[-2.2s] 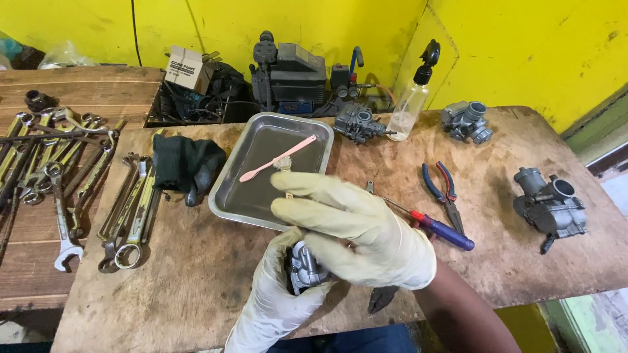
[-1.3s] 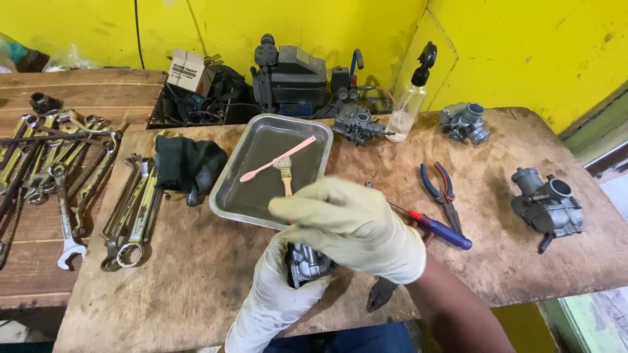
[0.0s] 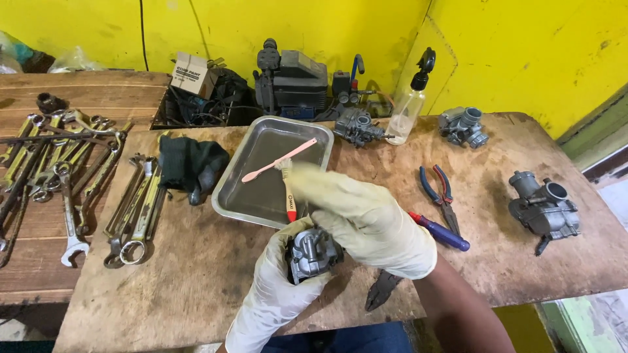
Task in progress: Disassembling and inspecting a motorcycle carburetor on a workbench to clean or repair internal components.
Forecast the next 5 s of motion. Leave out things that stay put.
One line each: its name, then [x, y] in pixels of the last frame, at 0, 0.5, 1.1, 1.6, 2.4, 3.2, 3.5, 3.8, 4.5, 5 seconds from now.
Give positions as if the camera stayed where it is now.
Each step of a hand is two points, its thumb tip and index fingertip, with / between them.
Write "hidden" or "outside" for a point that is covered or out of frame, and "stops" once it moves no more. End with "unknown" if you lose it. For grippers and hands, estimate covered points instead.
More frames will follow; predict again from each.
silver carburetor body: [314, 254] [314, 253] [316, 253] [315, 255] [306, 260] [301, 266] [302, 267] [307, 261] stops
left hand: [327, 273]/[305, 224] [326, 273]/[306, 223] [326, 273]/[307, 223] [326, 276]/[309, 224] [331, 271]/[315, 235] [324, 265]/[314, 232] [329, 266]/[318, 239] [330, 271]/[316, 237] [323, 268]/[306, 226] [310, 260]/[307, 234]
right hand: [314, 207]/[293, 179] [311, 217]/[297, 180] [317, 204]/[291, 177] [332, 226]/[328, 181] [303, 249]/[285, 217] [283, 257]/[266, 229] [286, 262]/[266, 226] [294, 251]/[268, 226] [290, 263]/[261, 230] [288, 263]/[260, 231]

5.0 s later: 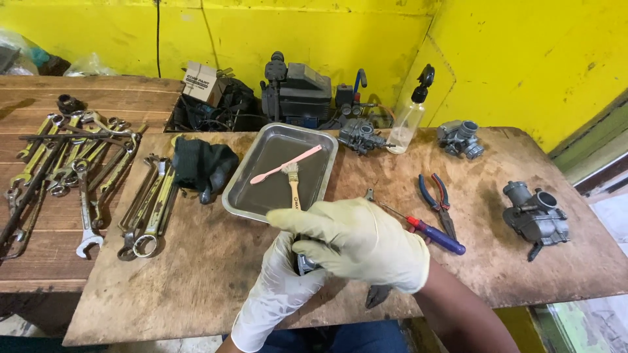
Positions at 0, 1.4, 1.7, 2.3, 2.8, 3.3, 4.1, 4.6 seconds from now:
red-handled combination pliers: [382, 290] [382, 290] [382, 290] [382, 290] [382, 290] [382, 290] [385, 287] [389, 256]
left hand: [314, 254]/[311, 230] [331, 262]/[315, 219] [330, 264]/[315, 229] [338, 265]/[320, 222] [347, 294]/[325, 235] [310, 285]/[307, 220] [295, 295]/[312, 232] [311, 294]/[323, 239]
right hand: [297, 248]/[275, 216] [296, 259]/[275, 218] [295, 258]/[273, 223] [336, 249]/[308, 225] [324, 268]/[292, 233] [312, 264]/[294, 228] [375, 296]/[360, 273] [373, 263]/[364, 246]

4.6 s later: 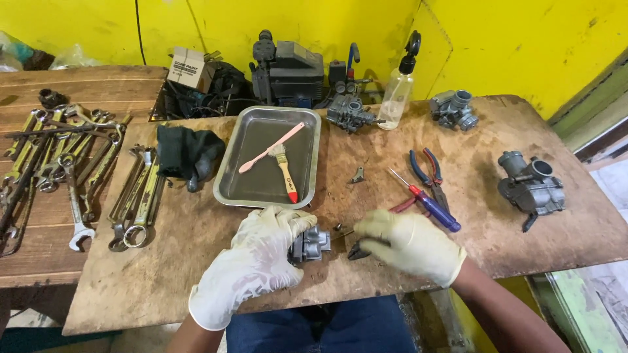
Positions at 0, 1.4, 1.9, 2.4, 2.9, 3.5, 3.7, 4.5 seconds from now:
small metal screw: [339, 227] hidden [325, 212] [340, 209] [330, 204] hidden hidden [344, 243]
left hand: [301, 276]/[313, 221] [298, 275]/[308, 232] [300, 274]/[308, 228] [303, 276]/[310, 226] [309, 271]/[312, 218] [314, 269]/[316, 212] [311, 273]/[315, 214] [303, 268]/[313, 223]
right hand: [363, 243]/[354, 226] [317, 209]/[324, 200] [329, 208]/[324, 208] [333, 217]/[324, 205] [328, 207]/[330, 204] [351, 169]/[342, 158] [352, 195]/[351, 187] [366, 254]/[365, 242]

